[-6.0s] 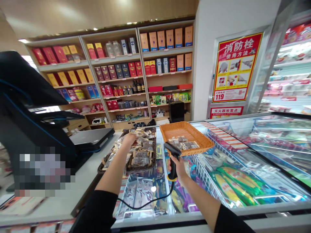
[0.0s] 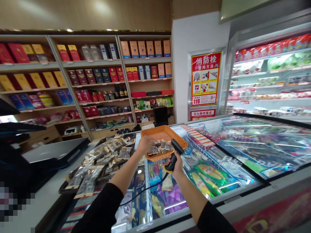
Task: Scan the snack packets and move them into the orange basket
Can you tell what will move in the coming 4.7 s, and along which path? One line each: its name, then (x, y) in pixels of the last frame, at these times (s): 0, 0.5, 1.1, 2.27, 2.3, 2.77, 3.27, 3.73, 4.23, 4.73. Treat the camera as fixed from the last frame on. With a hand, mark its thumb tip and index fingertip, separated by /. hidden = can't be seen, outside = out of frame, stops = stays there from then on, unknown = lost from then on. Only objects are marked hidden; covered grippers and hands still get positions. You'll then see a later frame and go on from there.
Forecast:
black and yellow barcode scanner: (175, 153) (147, 165) (145, 168) (148, 165) (149, 164) (173, 154) (173, 153) (158, 160) (154, 161) (150, 162)
clear snack packet with tan ends: hidden hidden (106, 153) (131, 148) (132, 148) (155, 144) (158, 145) hidden hidden hidden
clear snack packet with tan ends: hidden hidden hidden hidden hidden hidden hidden (125, 145) (129, 141) (134, 149)
left hand: (154, 141)/(155, 141) (98, 173)/(86, 173) (109, 152)/(109, 153) (133, 146)/(133, 145) (133, 146)/(133, 145) (154, 144)/(152, 143) (158, 145)/(155, 145) (129, 148)/(127, 148) (128, 142)/(128, 144) (135, 147)/(134, 149)
right hand: (174, 151)/(173, 155) (143, 164)/(144, 165) (142, 166)/(144, 167) (144, 165)/(146, 168) (144, 165)/(146, 167) (172, 152)/(171, 155) (171, 150)/(171, 154) (156, 157)/(157, 159) unknown

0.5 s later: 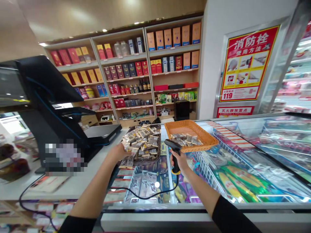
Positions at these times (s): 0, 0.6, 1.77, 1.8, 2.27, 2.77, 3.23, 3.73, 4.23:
black and yellow barcode scanner: (174, 153) (173, 155) (176, 152) (177, 152) (201, 147) (201, 146) (185, 149) (181, 150) (177, 150)
clear snack packet with tan ends: hidden (140, 136) (159, 136) (159, 136) (181, 135) (183, 137) hidden hidden hidden
clear snack packet with tan ends: hidden hidden hidden hidden hidden hidden (153, 132) (156, 129) (161, 137)
left hand: (133, 151)/(125, 150) (143, 135)/(142, 136) (161, 134)/(160, 133) (161, 134)/(160, 133) (180, 135)/(178, 133) (182, 137)/(180, 136) (156, 135)/(154, 135) (156, 130)/(156, 132) (162, 135)/(160, 137)
right hand: (171, 151)/(171, 152) (171, 153)/(171, 153) (172, 152)/(173, 155) (172, 151)/(173, 155) (200, 144)/(199, 148) (200, 143)/(198, 147) (184, 147)/(184, 149) unknown

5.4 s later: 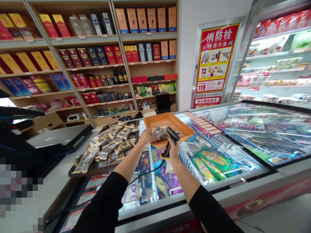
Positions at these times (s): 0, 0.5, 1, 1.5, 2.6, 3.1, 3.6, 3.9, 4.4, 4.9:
black and yellow barcode scanner: (171, 140) (162, 145) (160, 147) (159, 148) (153, 150) (153, 150) (166, 143) (170, 141) (172, 140) (169, 141)
clear snack packet with tan ends: hidden (129, 142) (135, 130) (139, 135) (132, 132) (133, 132) (143, 130) (157, 132) (162, 134) (156, 135)
left hand: (157, 139)/(153, 129) (127, 145)/(129, 141) (136, 131)/(135, 131) (139, 139)/(137, 136) (131, 131)/(130, 131) (133, 132)/(130, 133) (145, 128)/(144, 130) (156, 134)/(153, 134) (161, 134)/(163, 134) (140, 128)/(140, 126)
right hand: (168, 138)/(169, 140) (159, 144)/(160, 145) (157, 146)/(157, 146) (156, 147)/(157, 149) (148, 153)/(149, 157) (148, 154)/(150, 157) (163, 141)/(163, 144) (167, 137)/(168, 141) (170, 138)/(169, 140) (166, 139)/(165, 141)

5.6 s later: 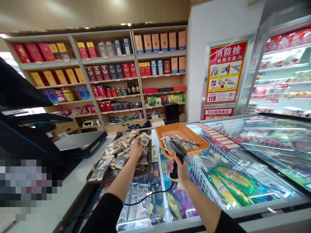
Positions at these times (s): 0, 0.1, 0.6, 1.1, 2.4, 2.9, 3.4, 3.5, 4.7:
black and yellow barcode scanner: (177, 157) (177, 156) (175, 158) (169, 160) (180, 154) (194, 149) (177, 154) (179, 156) (168, 162)
clear snack packet with tan ends: (138, 140) (138, 140) (142, 138) (144, 137) (156, 138) (176, 141) hidden hidden hidden
clear snack packet with tan ends: hidden hidden hidden hidden hidden hidden (142, 150) (143, 151) (149, 144)
left hand: (141, 142)/(141, 138) (144, 145)/(141, 139) (140, 136)/(145, 135) (147, 140)/(146, 139) (157, 140)/(157, 139) (176, 143)/(174, 140) (147, 153)/(141, 149) (147, 156)/(139, 152) (151, 142)/(150, 142)
right hand: (174, 155)/(175, 159) (174, 155)/(175, 159) (171, 158)/(172, 166) (165, 163)/(165, 167) (177, 152)/(177, 153) (192, 146)/(192, 150) (175, 153)/(176, 157) (174, 155)/(175, 161) (164, 163)/(166, 166)

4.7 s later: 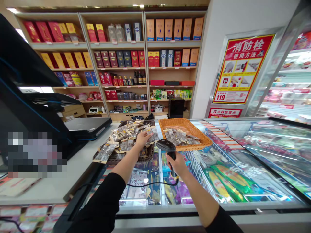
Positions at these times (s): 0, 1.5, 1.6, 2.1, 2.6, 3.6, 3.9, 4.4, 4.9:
black and yellow barcode scanner: (169, 153) (191, 144) (192, 145) (172, 151) (173, 154) (173, 149) (172, 148) (173, 148) (190, 146)
clear snack packet with tan ends: (152, 135) (179, 135) (180, 135) hidden hidden hidden hidden hidden hidden
clear snack packet with tan ends: hidden hidden hidden (139, 146) (144, 145) (154, 127) (164, 130) (163, 131) (173, 135)
left hand: (154, 133)/(153, 133) (178, 137)/(176, 135) (178, 136)/(176, 134) (140, 145)/(137, 141) (143, 145)/(139, 146) (154, 132)/(152, 129) (158, 135)/(159, 133) (158, 136)/(159, 133) (165, 131)/(170, 131)
right hand: (165, 154)/(166, 157) (191, 141)/(189, 145) (191, 141)/(189, 145) (169, 148)/(170, 152) (169, 151)/(170, 155) (169, 151)/(169, 155) (167, 150)/(166, 153) (168, 150)/(168, 155) (189, 143)/(188, 147)

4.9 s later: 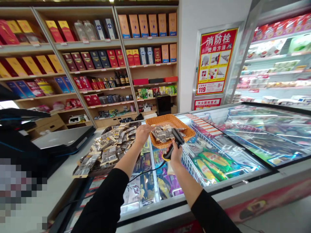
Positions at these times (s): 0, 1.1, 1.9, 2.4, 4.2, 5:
black and yellow barcode scanner: (175, 142) (159, 153) (157, 153) (157, 152) (177, 143) (156, 152)
clear snack packet with tan ends: hidden hidden (122, 139) (130, 135) (162, 132) hidden
left hand: (150, 131)/(155, 130) (132, 149)/(130, 143) (136, 143)/(129, 140) (133, 138)/(122, 130) (161, 133)/(159, 128) (131, 152)/(126, 151)
right hand: (173, 139)/(174, 142) (155, 150)/(157, 152) (154, 151)/(156, 155) (153, 152)/(154, 153) (175, 139)/(173, 143) (154, 151)/(155, 153)

